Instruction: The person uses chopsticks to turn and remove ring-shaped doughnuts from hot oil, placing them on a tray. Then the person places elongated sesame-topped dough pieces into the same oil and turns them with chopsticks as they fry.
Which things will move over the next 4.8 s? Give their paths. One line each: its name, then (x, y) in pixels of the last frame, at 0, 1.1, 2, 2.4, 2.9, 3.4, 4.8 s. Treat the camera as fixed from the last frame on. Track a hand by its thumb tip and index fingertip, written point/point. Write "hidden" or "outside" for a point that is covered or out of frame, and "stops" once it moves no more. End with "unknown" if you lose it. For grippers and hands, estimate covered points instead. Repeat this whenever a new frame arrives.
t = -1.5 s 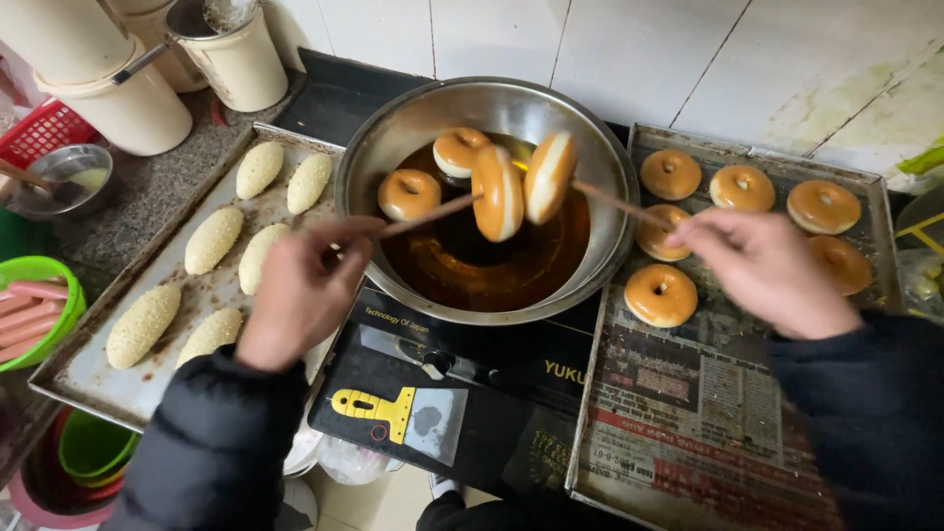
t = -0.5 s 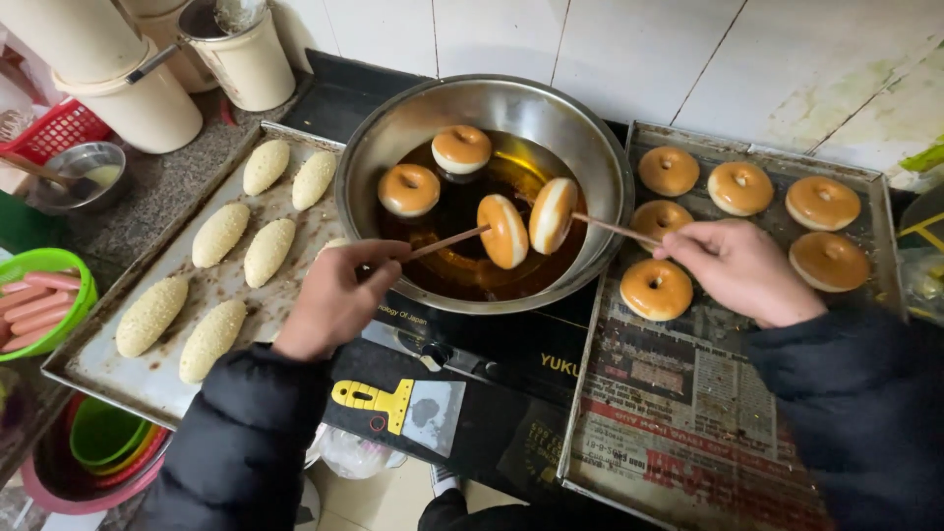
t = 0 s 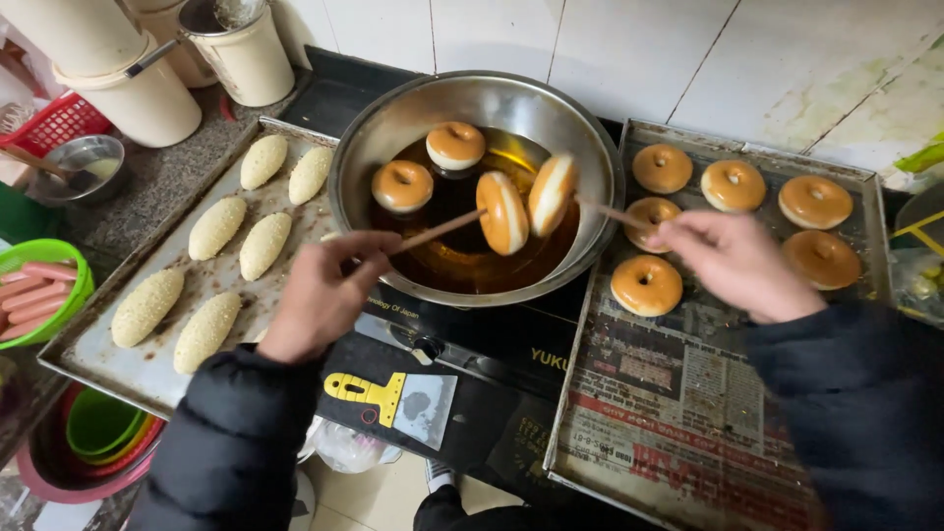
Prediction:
ring doughnut: (501, 212) (617, 236) (718, 310) (720, 306) (714, 313) stops
ring doughnut: (552, 195) (665, 220) (854, 385) (837, 350) (830, 331) (828, 317) (828, 317)
ring doughnut: (454, 145) (454, 145) (454, 145) (454, 145) (454, 145) (454, 145) (471, 170)
wooden chopstick: (434, 233) (555, 269) (717, 305) (732, 302) (730, 281) (607, 220) (356, 166)
wooden chopstick: (617, 215) (736, 272) (931, 450) (918, 388) (918, 352) (862, 246) (509, 164)
left hand: (386, 259)/(403, 240) (493, 302)/(518, 283) (685, 318)/(679, 320) (696, 305)/(685, 316) (676, 304)/(682, 313) (535, 260)/(558, 237) (313, 168)/(316, 182)
right hand: (662, 235)/(647, 248) (790, 306)/(761, 312) outside outside outside outside (553, 157)/(553, 157)

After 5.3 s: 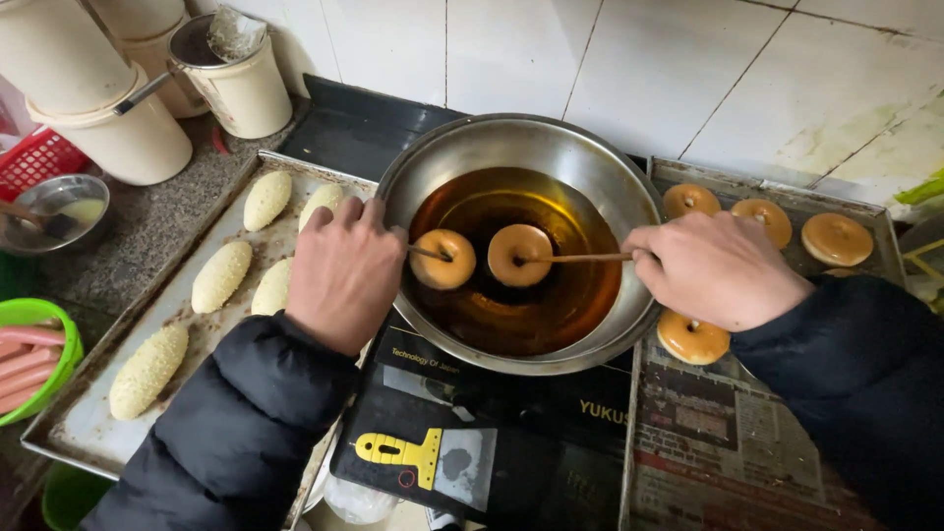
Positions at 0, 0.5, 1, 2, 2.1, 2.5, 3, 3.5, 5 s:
ring doughnut: (441, 258) (458, 279) (479, 278) (492, 223) (493, 224) (498, 227) (491, 226) (490, 237) (494, 244)
ring doughnut: (519, 254) (524, 287) (529, 292) (536, 227) (533, 229) (536, 235) (545, 226) (546, 236) (549, 243)
wooden chopstick: (423, 252) (447, 275) (437, 274) (420, 234) (421, 236) (430, 235) (418, 237) (419, 247) (429, 253)
wooden chopstick: (578, 258) (574, 286) (591, 284) (621, 257) (616, 259) (610, 263) (620, 258) (623, 265) (626, 274)
left hand: (388, 245)/(377, 260) (418, 269)/(416, 271) (388, 277)/(413, 269) (356, 256)/(379, 239) (360, 257)/(381, 237) (369, 250)/(390, 238) (363, 256)/(380, 238) (370, 268)/(383, 244) (378, 267)/(390, 256)
right hand: (640, 246)/(630, 257) (613, 276)/(614, 284) (645, 278)/(632, 283) (688, 282)/(674, 296) (683, 285)/(670, 300) (671, 289)/(658, 304) (680, 288)/(668, 304) (684, 293)/(672, 315) (689, 298)/(677, 322)

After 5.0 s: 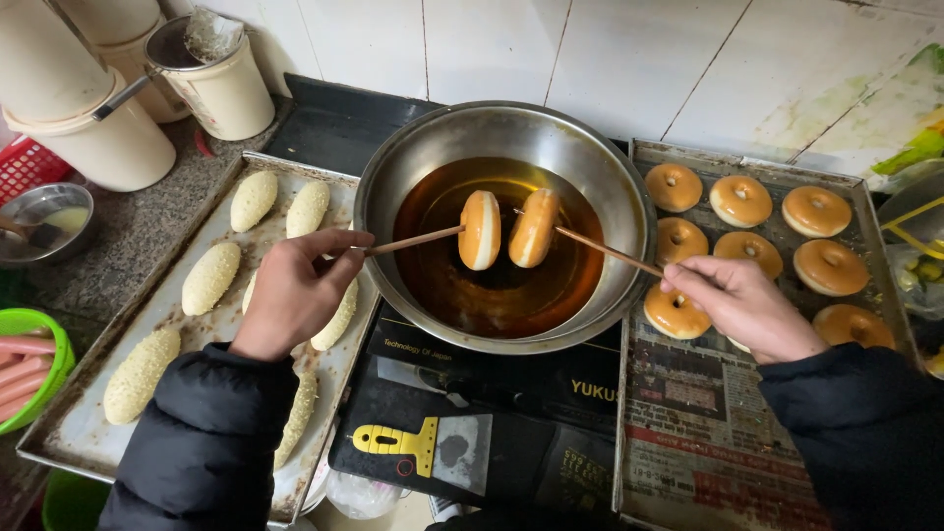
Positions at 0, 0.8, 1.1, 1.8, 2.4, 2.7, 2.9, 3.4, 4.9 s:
ring doughnut: (479, 230) (477, 229) (474, 236) (485, 242) (509, 208) (515, 243) (518, 214) (518, 241) (711, 386)
ring doughnut: (534, 227) (529, 228) (528, 235) (525, 238) (563, 189) (551, 229) (567, 195) (563, 230) (784, 370)
wooden chopstick: (413, 240) (410, 241) (408, 243) (420, 250) (436, 232) (455, 263) (455, 243) (463, 271) (675, 415)
wooden chopstick: (609, 252) (603, 254) (597, 262) (593, 264) (650, 227) (627, 259) (648, 239) (641, 262) (879, 444)
left hand: (363, 255)/(375, 245) (360, 254)/(372, 246) (357, 258)/(370, 245) (369, 265)/(383, 249) (380, 268)/(394, 251) (401, 287)/(415, 270) (392, 282)/(410, 258) (410, 299)/(428, 279) (612, 443)/(633, 423)
right hand: (670, 272)/(660, 297) (663, 276)/(653, 299) (653, 284)/(643, 307) (655, 288)/(645, 304) (714, 272)/(698, 284) (689, 283)/(674, 297) (713, 275)/(695, 291) (706, 286)/(691, 292) outside/(921, 519)

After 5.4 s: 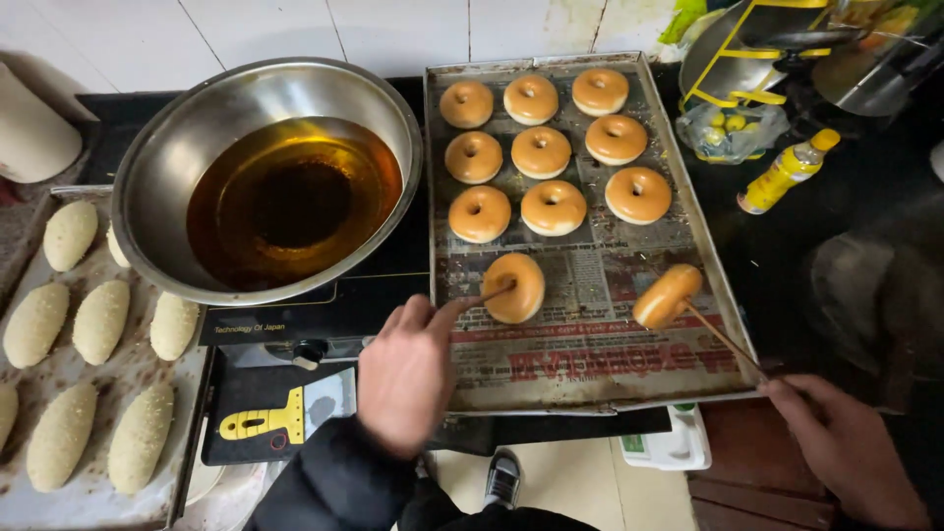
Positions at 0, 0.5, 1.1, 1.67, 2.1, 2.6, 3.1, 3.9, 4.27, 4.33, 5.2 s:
ring doughnut: (512, 288) (522, 272) stops
ring doughnut: (667, 295) (630, 268) (621, 258) (629, 262) (629, 262) (629, 262) (629, 262) (629, 262) (629, 262) (629, 262) hidden
wooden chopstick: (481, 296) (508, 267) (505, 265) (342, 275) (135, 388) (120, 422) (167, 389) (219, 320) (231, 322) stops
wooden chopstick: (726, 341) (688, 281) (669, 262) (597, 253) (200, 373) (152, 387) (173, 386) (225, 318) (239, 318) stops
yellow-handled metal scraper: (293, 414) (293, 414) (293, 414) (293, 414) (293, 414) (293, 414) (293, 414) (293, 414) (293, 414) (293, 414) (270, 444)
left hand: (443, 336)/(459, 302) (478, 283)/(476, 289) (474, 285)/(475, 288) (292, 365)/(290, 308) (133, 501)/(134, 459) (140, 494)/(143, 478) (197, 471)/(217, 454) (260, 361)/(270, 361) (258, 378)/(269, 371) (254, 397)/(262, 386) (257, 455)/(264, 437)
right hand: (775, 386)/(763, 389) (739, 306)/(736, 304) (715, 267)/(721, 271) (650, 327)/(642, 328) (211, 463)/(232, 449) (175, 463)/(183, 463) (176, 426)/(184, 429) (324, 385)/(326, 381) (342, 393)/(344, 385) (347, 390)/(348, 383) (358, 398)/(351, 398)

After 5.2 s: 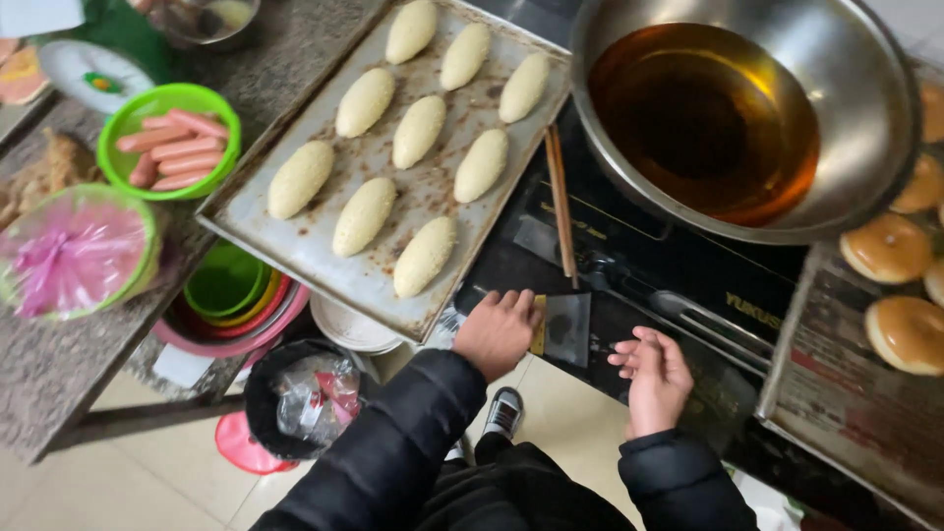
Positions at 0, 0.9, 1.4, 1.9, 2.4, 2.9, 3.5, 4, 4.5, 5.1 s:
yellow-handled metal scraper: (538, 324) (269, 321) (111, 105) (186, 111) (198, 114) (213, 119) (212, 116) (196, 82) (277, 24) (318, 104)
oval sesame dough piece: (301, 178) (301, 178) (301, 178) (312, 176) (311, 174) (321, 180) (318, 178) (318, 142) (550, 47) (731, 87)
left hand: (524, 327)/(532, 314) (292, 353)/(242, 323) (116, 124)/(119, 113) (196, 112)/(198, 115) (215, 119)/(214, 121) (231, 124)/(227, 127) (225, 124)/(223, 133) (201, 112)/(218, 94) (266, 72)/(287, 33) (289, 144)/(298, 100)
right hand: (649, 338)/(634, 332) (495, 250)/(479, 255) (358, 144)/(367, 149) (312, 155)/(371, 155) (287, 157)/(356, 165) (306, 164)/(363, 170) (303, 161)/(360, 166) (299, 118)/(362, 120) (544, 39)/outside (716, 71)/(770, 26)

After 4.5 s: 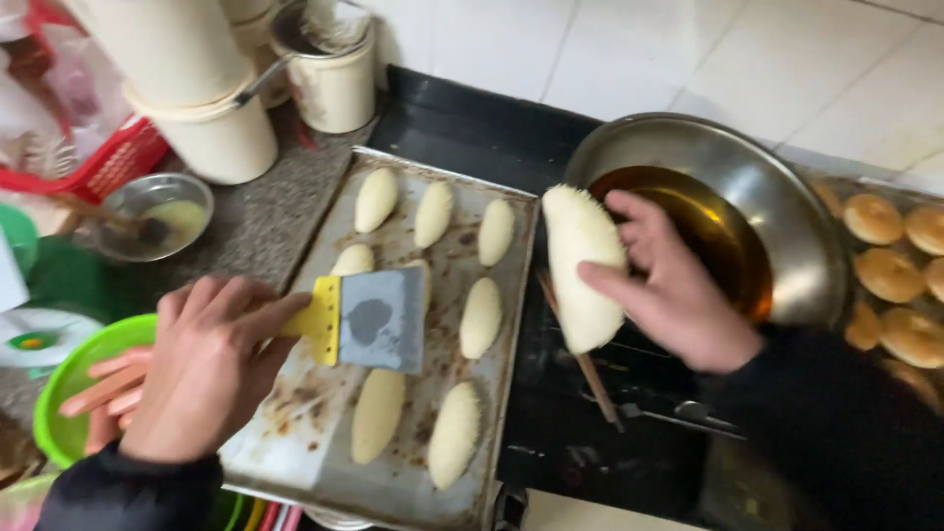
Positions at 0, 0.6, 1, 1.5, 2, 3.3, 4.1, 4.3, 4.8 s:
yellow-handled metal scraper: (326, 320) (342, 368) (339, 373) (343, 367) (275, 374) (298, 405) (311, 405) (299, 403) (313, 361)
oval sesame dough piece: (583, 267) (690, 224) (676, 229) (671, 226) (675, 198) stops
oval sesame dough piece: (378, 414) (378, 414) (378, 414) (378, 414) (378, 414) (377, 411) (379, 411) (373, 407) (491, 334)
left hand: (290, 342)/(311, 300) (310, 394)/(318, 349) (309, 402)/(317, 352) (314, 398)/(321, 347) (242, 404)/(256, 356) (283, 393)/(283, 397) (291, 402)/(292, 398) (276, 403)/(276, 400) (283, 386)/(296, 340)
right hand: (587, 271)/(606, 201) (677, 218)/(700, 175) (663, 225)/(683, 178) (656, 219)/(697, 174) (585, 231)/(600, 181) (365, 404)/(424, 385) (371, 403)/(425, 380) (367, 397)/(423, 369) (499, 331)/(517, 270)

